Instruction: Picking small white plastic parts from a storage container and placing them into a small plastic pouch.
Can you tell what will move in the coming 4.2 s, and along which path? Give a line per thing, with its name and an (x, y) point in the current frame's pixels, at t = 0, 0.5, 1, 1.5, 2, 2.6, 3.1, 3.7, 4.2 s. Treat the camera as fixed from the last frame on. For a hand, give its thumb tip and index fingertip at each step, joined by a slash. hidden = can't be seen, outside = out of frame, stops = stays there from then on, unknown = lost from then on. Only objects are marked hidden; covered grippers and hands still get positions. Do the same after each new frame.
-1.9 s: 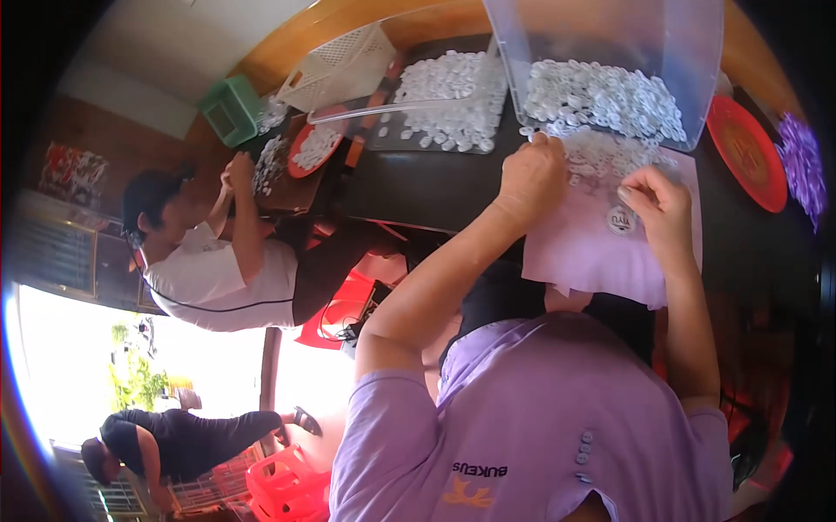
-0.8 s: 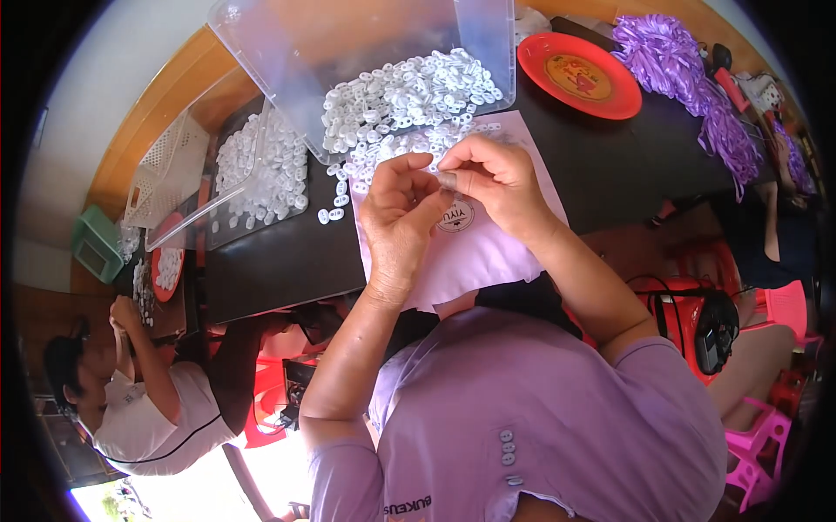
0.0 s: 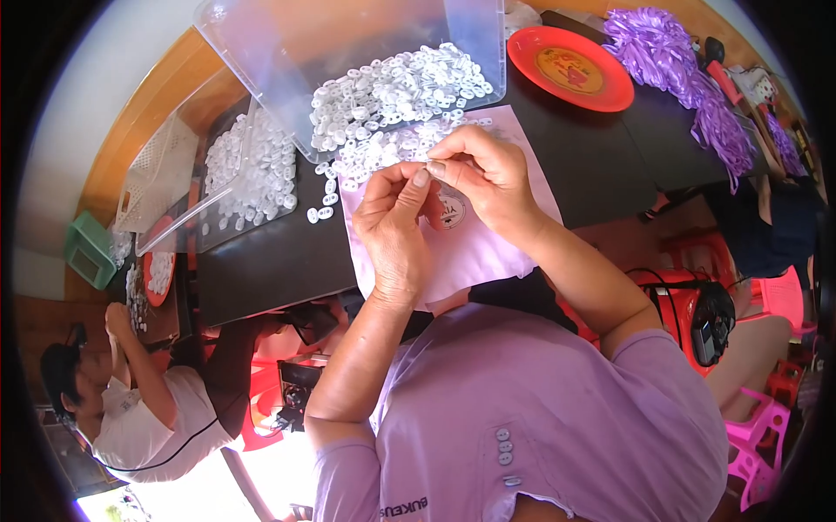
white oval plastic toggle shell: (426, 167) hidden hidden hidden (400, 162) (399, 164) (404, 163) (405, 166) (406, 173)
small white plastic insert: hidden hidden hidden (439, 133) (407, 155) (408, 159) (410, 159) (412, 161) (412, 169)
left hand: (419, 171)/(421, 171) (373, 174)/(369, 173) (368, 178)/(361, 171) (372, 165)/(376, 165) (393, 167)/(397, 165) (398, 168)/(402, 171) (401, 169)/(405, 171) (400, 170)/(407, 174) (404, 176)/(404, 181)
right hand: (436, 166)/(440, 161) (483, 123)/(486, 117) (474, 132)/(476, 125) (448, 136)/(452, 131) (418, 157)/(419, 152) (418, 157)/(418, 153) (415, 158)/(413, 155) (416, 158)/(413, 156) (422, 165)/(422, 161)

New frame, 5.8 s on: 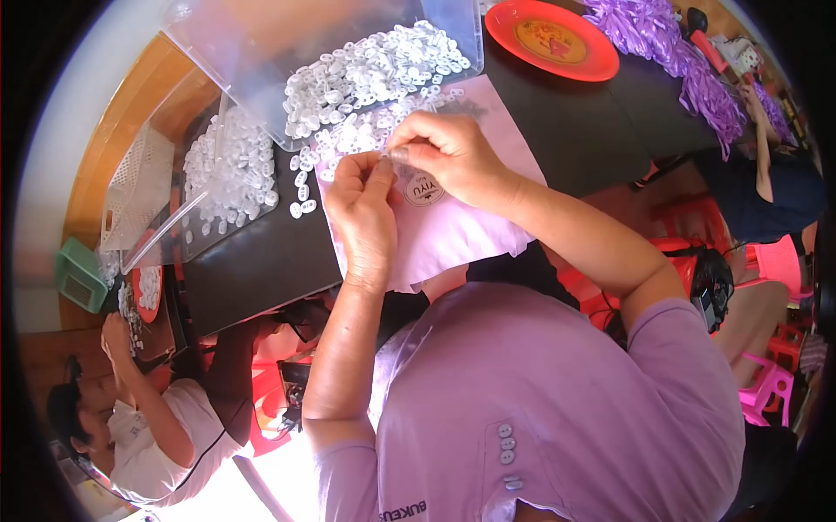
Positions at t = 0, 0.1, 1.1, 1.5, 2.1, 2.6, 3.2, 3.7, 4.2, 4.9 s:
white oval plastic toggle shell: (384, 157) (390, 166) (545, 451) (483, 218) (372, 148) (382, 150) (381, 149) (387, 152) (385, 152) (390, 158)
small white plastic insert: hidden hidden hidden hidden hidden (389, 135) (391, 139) (391, 145) (393, 137) (391, 154)
left hand: (389, 164)/(391, 169) (396, 167)/(395, 169) (541, 457)/(534, 449) (476, 221)/(483, 226) (369, 151)/(375, 156) (377, 154)/(383, 158) (379, 156)/(381, 158) (381, 154)/(387, 159) (381, 153)/(384, 159) (396, 165)/(383, 149)
right hand: (400, 147)/(398, 142) (406, 131)/(405, 127) (406, 129)/(401, 123) (402, 128)/(406, 124) (409, 124)/(404, 121) (396, 133)/(398, 134) (393, 133)/(398, 136) (394, 140)/(394, 143) (395, 134)/(397, 140) (394, 147)/(395, 154)

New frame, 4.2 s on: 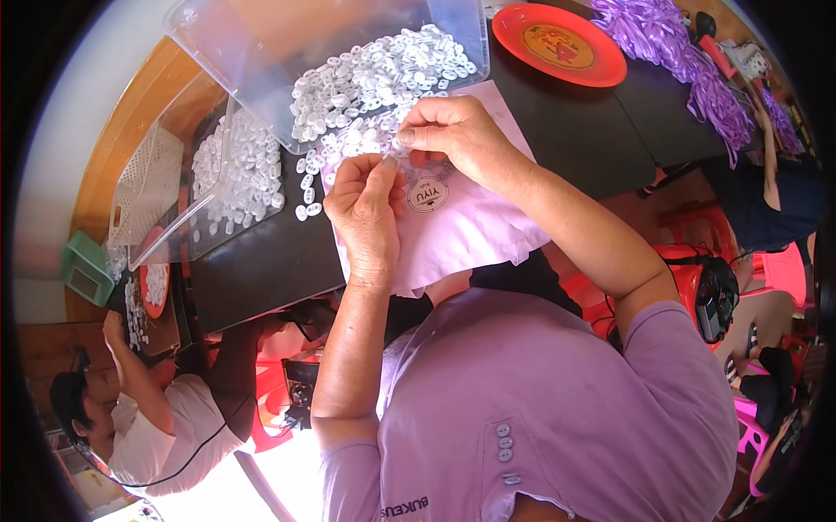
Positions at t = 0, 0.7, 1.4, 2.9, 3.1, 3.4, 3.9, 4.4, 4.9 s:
white oval plastic toggle shell: (389, 157) (394, 163) (395, 166) (408, 183) (409, 187) (407, 174) (400, 158) stops
small white plastic insert: (397, 142) (395, 159) (397, 161) (408, 179) (409, 183) (407, 170) (403, 154) (402, 154) (405, 145)
left hand: (385, 158)/(389, 163) (400, 170)/(388, 154) (409, 177)/(385, 158) (432, 187)/(397, 180) (435, 188)/(399, 181) (428, 183)/(397, 167) (400, 170)/(398, 170) (395, 167)/(401, 170) (394, 164)/(401, 171)
right hand: (399, 138)/(402, 144) (398, 152)/(399, 159) (397, 154)/(400, 161) (405, 170)/(415, 186) (407, 173)/(416, 189) (408, 158)/(414, 176) (408, 149)/(413, 158) (406, 149)/(411, 150) (409, 140)/(413, 147)

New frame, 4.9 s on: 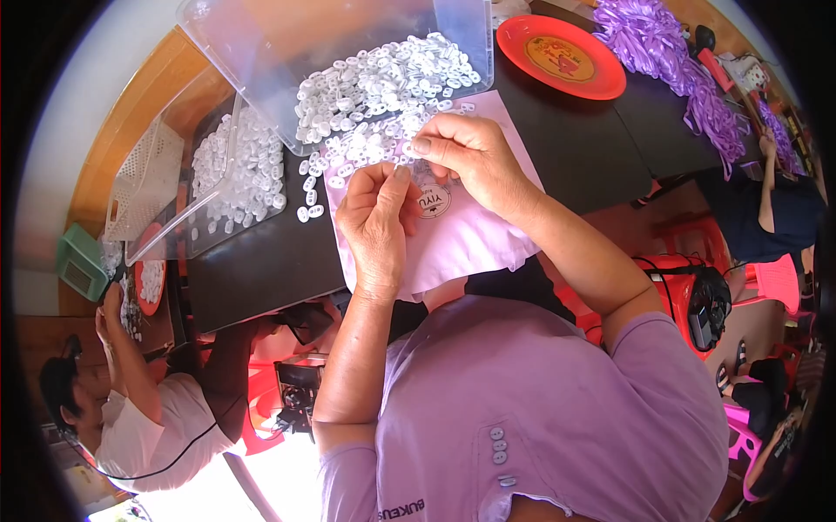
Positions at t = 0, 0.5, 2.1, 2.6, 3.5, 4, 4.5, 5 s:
white oval plastic toggle shell: (402, 162) (404, 162) (417, 181) (413, 188) (364, 189) hidden hidden hidden
small white plastic insert: (410, 151) (408, 155) (417, 176) (413, 186) (365, 187) hidden hidden hidden
left hand: (398, 169)/(404, 177) (402, 169)/(406, 173) (435, 189)/(411, 162) (434, 198)/(411, 178) (369, 187)/(347, 186) (299, 194)/(292, 193) (341, 193)/(335, 194) (383, 169)/(389, 175)
right hand: (414, 146)/(417, 154) (415, 152)/(417, 162) (417, 162)/(424, 177) (415, 175)/(424, 191) (414, 150)/(420, 170) (415, 159)/(430, 173) (414, 158)/(430, 167) (414, 167)/(408, 158)

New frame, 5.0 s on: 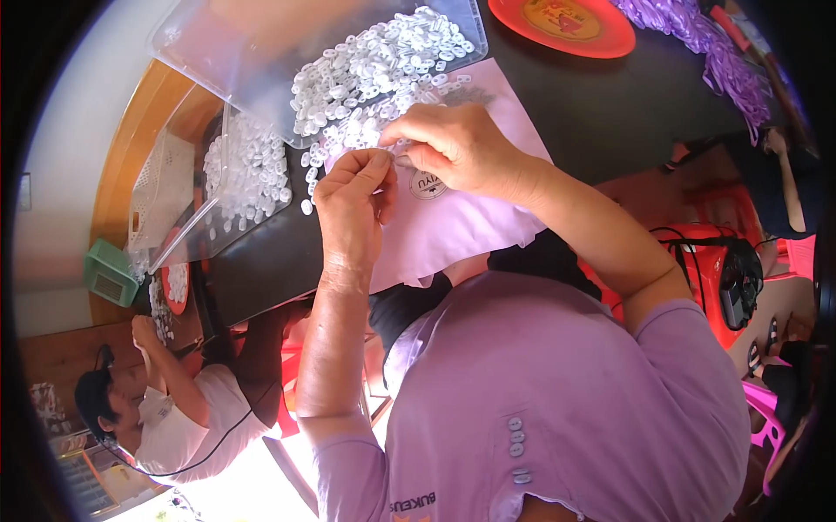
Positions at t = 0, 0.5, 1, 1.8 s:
white oval plastic toggle shell: (393, 151) (387, 158) (375, 167) (396, 151)
left hand: (377, 153)/(386, 159) (374, 160)/(382, 166) (372, 174)/(365, 171) (393, 162)/(384, 154)

